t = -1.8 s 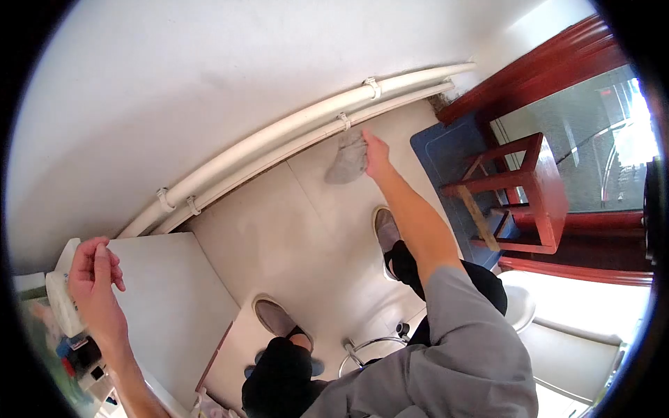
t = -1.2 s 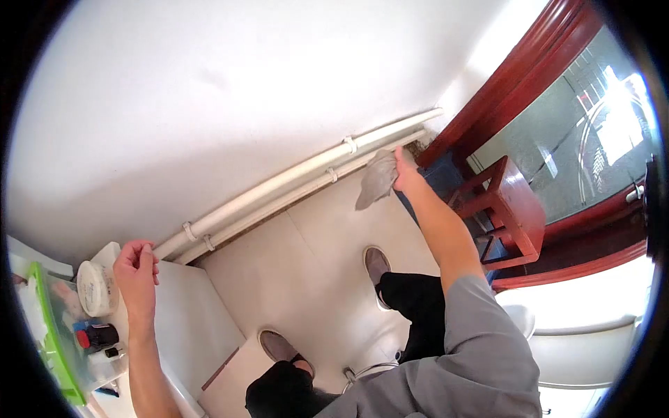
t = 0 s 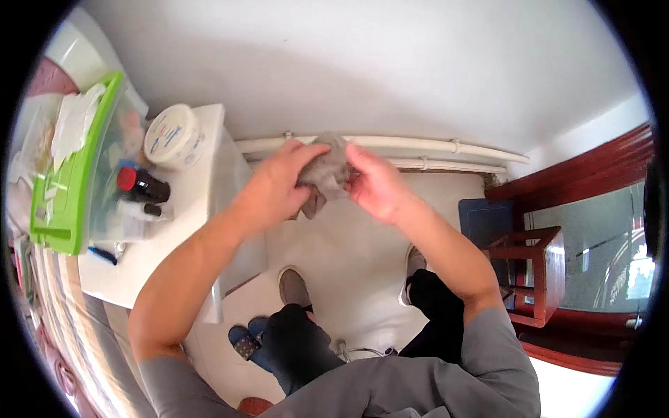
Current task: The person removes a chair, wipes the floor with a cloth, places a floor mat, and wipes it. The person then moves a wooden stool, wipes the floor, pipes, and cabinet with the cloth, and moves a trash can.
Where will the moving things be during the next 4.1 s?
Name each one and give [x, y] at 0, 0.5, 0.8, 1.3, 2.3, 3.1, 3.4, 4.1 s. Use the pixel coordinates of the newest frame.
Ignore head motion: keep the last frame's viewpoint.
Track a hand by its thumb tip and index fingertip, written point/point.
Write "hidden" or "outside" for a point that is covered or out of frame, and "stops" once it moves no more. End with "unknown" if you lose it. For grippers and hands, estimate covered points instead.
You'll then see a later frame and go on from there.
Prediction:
gray cleaning cloth: [326, 172] [322, 207] [297, 191] [254, 196] [243, 192] [257, 204] [225, 170] [243, 226]
left hand: [314, 190]/[326, 146] [277, 147]/[275, 132] [260, 178]/[259, 173] [238, 200]/[234, 204] [255, 220]/[252, 224] [260, 200]/[248, 203] [218, 102]/[225, 94] [215, 105]/[223, 92]
right hand: [353, 145]/[338, 146] [325, 213]/[319, 194] [303, 195]/[304, 181] [265, 209]/[264, 186] [252, 202]/[250, 183] [256, 209]/[257, 194] [233, 183]/[233, 157] [244, 242]/[245, 217]

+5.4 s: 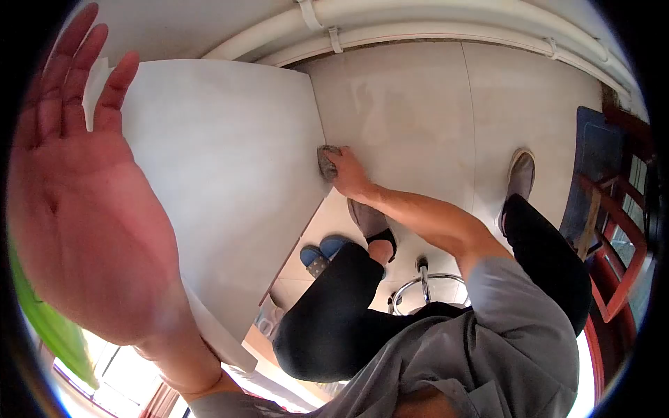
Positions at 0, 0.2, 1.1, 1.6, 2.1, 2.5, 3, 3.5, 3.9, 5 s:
gray cleaning cloth: [328, 162] [328, 151] [324, 149] [300, 151] [286, 174] [286, 153] [279, 215] [309, 97] [351, 135] [351, 77]
right hand: [335, 171]/[325, 148] [335, 165]/[325, 142] [333, 164]/[322, 141] [302, 174]/[288, 145] [296, 200]/[271, 173] [295, 186]/[273, 158] [281, 235]/[265, 207] [318, 108]/[313, 78] [359, 141]/[350, 121] [355, 85]/[355, 56]

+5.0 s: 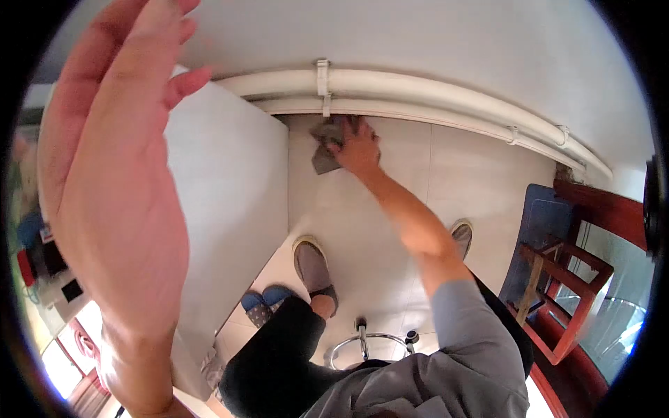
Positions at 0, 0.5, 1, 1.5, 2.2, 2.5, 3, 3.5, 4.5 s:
gray cleaning cloth: [333, 141] [419, 148] [335, 207] [318, 198] [355, 223] [382, 189] [371, 244] [399, 238] [444, 232]
left hand: [118, 40]/outside [136, 64]/[168, 3] [157, 33]/outside [173, 98]/[188, 10] [209, 161]/[196, 64] [212, 165]/[200, 67] [236, 103]/[227, 35] [274, 101]/[244, 40] [305, 136]/[261, 40]
right hand: [335, 148]/[342, 123] [422, 151]/[432, 134] [333, 197]/[323, 186] [319, 215]/[305, 208] [349, 236]/[338, 227] [383, 193]/[382, 175] [383, 240]/[375, 226] [395, 250]/[392, 233] [445, 229]/[451, 213]

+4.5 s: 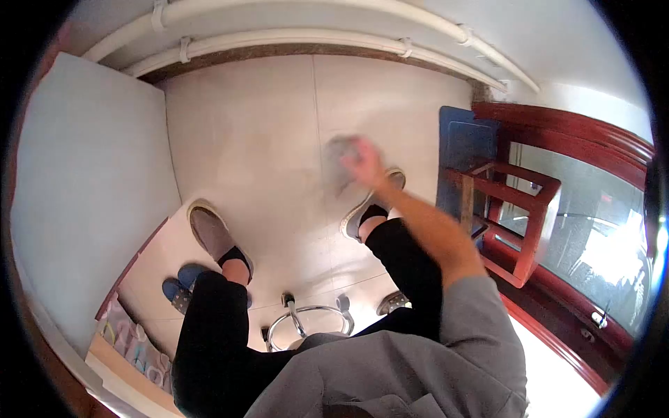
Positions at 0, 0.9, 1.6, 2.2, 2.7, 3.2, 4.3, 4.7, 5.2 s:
gray cleaning cloth: [343, 162] [404, 106] [312, 203] [443, 239] [475, 313] [423, 280] [417, 171] [324, 208] [404, 133]
right hand: [343, 158]/[348, 140] [403, 93]/[414, 95] [308, 200]/[310, 187] [464, 237]/[457, 227] [487, 316]/[491, 306] [434, 278]/[428, 270] [418, 172]/[424, 165] [327, 214]/[323, 202] [396, 138]/[403, 129]

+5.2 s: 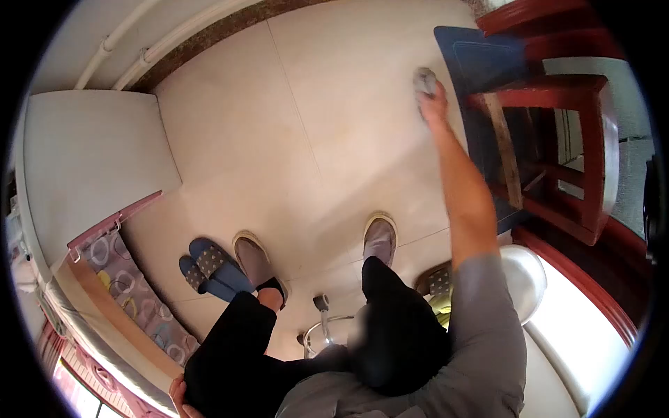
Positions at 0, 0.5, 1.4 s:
gray cleaning cloth: [424, 86] [372, 179] [456, 92]
right hand: [415, 94]/[423, 80] [385, 183]/[381, 161] [447, 100]/[456, 89]

